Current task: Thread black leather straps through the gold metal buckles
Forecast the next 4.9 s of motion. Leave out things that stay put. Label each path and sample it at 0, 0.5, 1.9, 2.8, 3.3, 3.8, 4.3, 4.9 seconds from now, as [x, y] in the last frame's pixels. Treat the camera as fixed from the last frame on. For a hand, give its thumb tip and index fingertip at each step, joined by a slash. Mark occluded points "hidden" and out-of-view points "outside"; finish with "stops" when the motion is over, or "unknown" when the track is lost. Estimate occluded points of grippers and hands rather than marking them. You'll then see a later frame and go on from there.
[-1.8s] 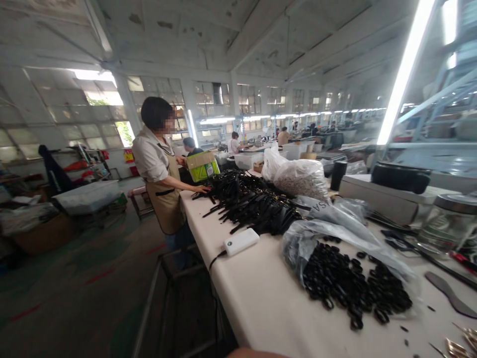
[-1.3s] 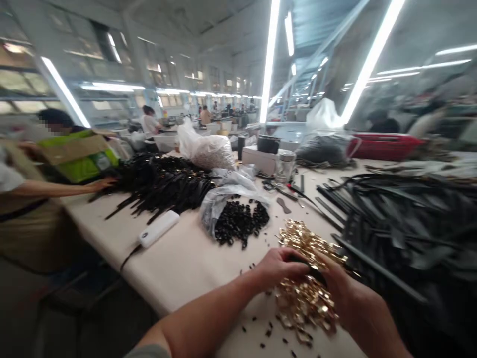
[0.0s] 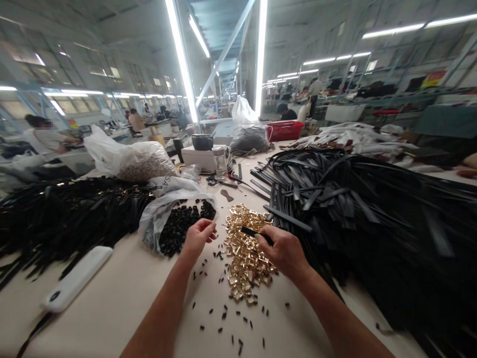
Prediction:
black leather strap: [253, 234] [250, 238] [248, 238] [242, 246] [246, 244] [245, 246] [245, 241] [238, 238]
gold metal buckle: hidden hidden [232, 232] [232, 242] [235, 242] [238, 242] [241, 242] [244, 242]
left hand: [216, 225]/[214, 229] [227, 244]/[227, 242] [235, 235]/[232, 238] [235, 236]/[238, 233] [243, 243]/[243, 238] stops
right hand: [259, 236]/[262, 243] [254, 240]/[258, 245] [252, 242]/[245, 243] [246, 249]/[240, 252] [246, 251]/[243, 253] [242, 251]/[243, 258] [247, 246]/[254, 259] [250, 245]/[252, 254]

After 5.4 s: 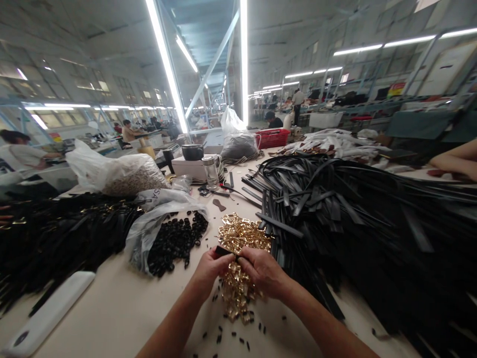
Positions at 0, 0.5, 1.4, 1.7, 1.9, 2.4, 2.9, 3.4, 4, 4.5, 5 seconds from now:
black leather strap: [227, 253] [229, 256] [226, 254] [236, 251] [239, 255] [242, 268] [241, 241] [236, 229] [238, 218] [236, 224] [229, 229]
gold metal buckle: [236, 257] [235, 258] [234, 259] [236, 261] [238, 261] [241, 264] [234, 253] [238, 254] [248, 243] [246, 247] [238, 248]
small black keeper loop: hidden hidden hidden hidden hidden hidden hidden hidden hidden [205, 240] [227, 249]
left hand: [236, 256]/[232, 257] [236, 257]/[231, 257] [237, 258]/[228, 261] [233, 254]/[236, 258] [237, 257]/[236, 257] [243, 272]/[240, 268] [237, 255]/[233, 257] [242, 256]/[240, 256] [213, 248]/[215, 247] [207, 245]/[210, 244] [229, 247]/[229, 244]
right hand: [240, 260]/[243, 269] [236, 263]/[241, 271] [239, 264]/[241, 274] [244, 254]/[248, 264] [244, 261]/[245, 270] [245, 262]/[247, 265] [238, 258]/[239, 254] [236, 255]/[231, 248] [245, 243]/[245, 248] [243, 246]/[246, 251] [238, 251]/[239, 256]

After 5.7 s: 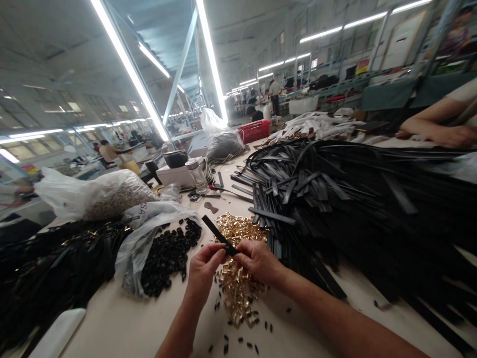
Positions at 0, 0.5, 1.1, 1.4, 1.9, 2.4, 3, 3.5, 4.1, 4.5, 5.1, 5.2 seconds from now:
black leather strap: [221, 237] [223, 239] [222, 236] [208, 251] [210, 252] [211, 248] [209, 249] hidden hidden hidden hidden hidden
black leather strap: [271, 215] [271, 215] [271, 215] [271, 215] [271, 215] [271, 215] [271, 215] [271, 215] [262, 215] [259, 207] [231, 250] [232, 251]
small black keeper loop: [226, 249] [233, 256] [231, 250] hidden hidden hidden hidden hidden hidden hidden hidden hidden
left hand: [225, 251]/[225, 247] [231, 259]/[232, 255] [230, 255]/[232, 253] [224, 251]/[230, 250] [224, 251]/[231, 247] [229, 250]/[238, 250] [225, 246]/[231, 247] [108, 221]/[109, 225] [211, 250]/[203, 233] [220, 251]/[221, 242] [209, 244]/[210, 243] [212, 245]/[212, 247]
right hand: [236, 257]/[236, 261] [238, 260]/[239, 265] [232, 255]/[235, 257] [232, 264]/[234, 264] [238, 259]/[241, 262] [234, 258]/[228, 255] [233, 255]/[232, 254] unknown

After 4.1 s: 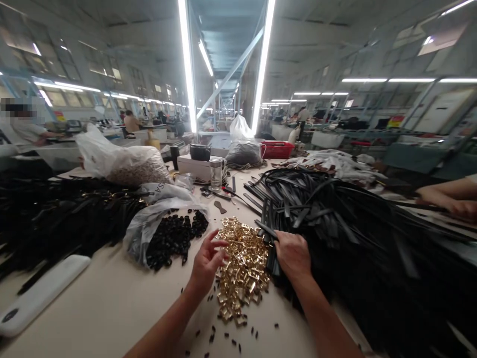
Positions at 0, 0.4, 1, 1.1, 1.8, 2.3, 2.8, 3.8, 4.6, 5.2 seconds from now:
black leather strap: [270, 232] [270, 224] [236, 253] [237, 254] [245, 246] [249, 264] [253, 272] [241, 265] [253, 252] [260, 244]
left hand: [225, 246]/[218, 229] [231, 251]/[231, 243] [222, 240]/[220, 240] [224, 242]/[221, 244] [226, 248]/[223, 246] [246, 278]/[239, 278] [254, 290]/[244, 290] [233, 253]/[228, 255] [246, 267]/[244, 273] [245, 280]/[237, 294]
right hand: [280, 240]/[276, 234] [281, 235]/[277, 232] [249, 255]/[244, 251] [246, 259]/[241, 250] [270, 235]/[270, 231] [259, 241]/[256, 244] [255, 246]/[247, 247] [240, 266]/[240, 262] [247, 272]/[247, 273] [272, 249]/[271, 253]

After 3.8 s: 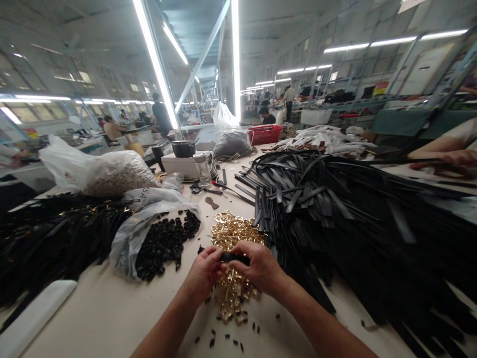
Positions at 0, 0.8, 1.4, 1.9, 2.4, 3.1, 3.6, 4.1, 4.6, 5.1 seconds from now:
black leather strap: [236, 259] [247, 244] [254, 234] [249, 236] [240, 243] [228, 248] [227, 251] [233, 254] [232, 253] [233, 247]
gold metal buckle: hidden hidden hidden hidden [219, 245] [216, 247] [232, 251] [233, 253] hidden hidden
left hand: [223, 250]/[219, 252] [236, 263]/[235, 269] [237, 278]/[230, 293] unknown
right hand: [231, 262]/[232, 258] [240, 266]/[240, 268] [264, 238]/[264, 242] [258, 243]/[255, 241] [246, 246]/[247, 249] [239, 251]/[239, 254] [237, 254]/[241, 257] [236, 257]/[239, 259] [234, 259]/[230, 246] [242, 249]/[245, 251]

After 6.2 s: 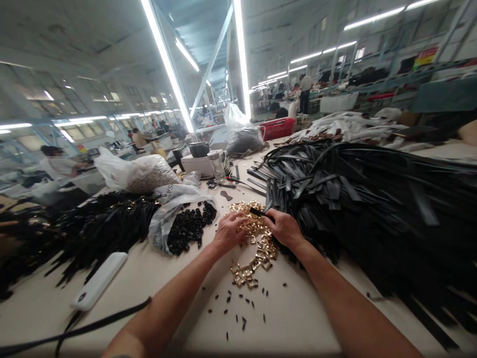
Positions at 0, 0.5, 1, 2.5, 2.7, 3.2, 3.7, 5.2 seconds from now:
black leather strap: [261, 214] [260, 215] [257, 218] [251, 226] [250, 226] [250, 226] [249, 227] [258, 247]
left hand: [246, 230]/[249, 221] [195, 238]/[196, 238] [209, 233]/[208, 231] [220, 236]/[221, 235] [234, 266]/[235, 262] [236, 276]/[241, 280] [237, 265]/[238, 272] [233, 223]/[230, 212]
right hand: [263, 217]/[264, 218] [261, 218]/[266, 223] [259, 221]/[262, 224] [253, 228]/[256, 230] [252, 228]/[256, 230] [253, 228]/[256, 231] [252, 229]/[256, 232] [243, 225]/[248, 234]

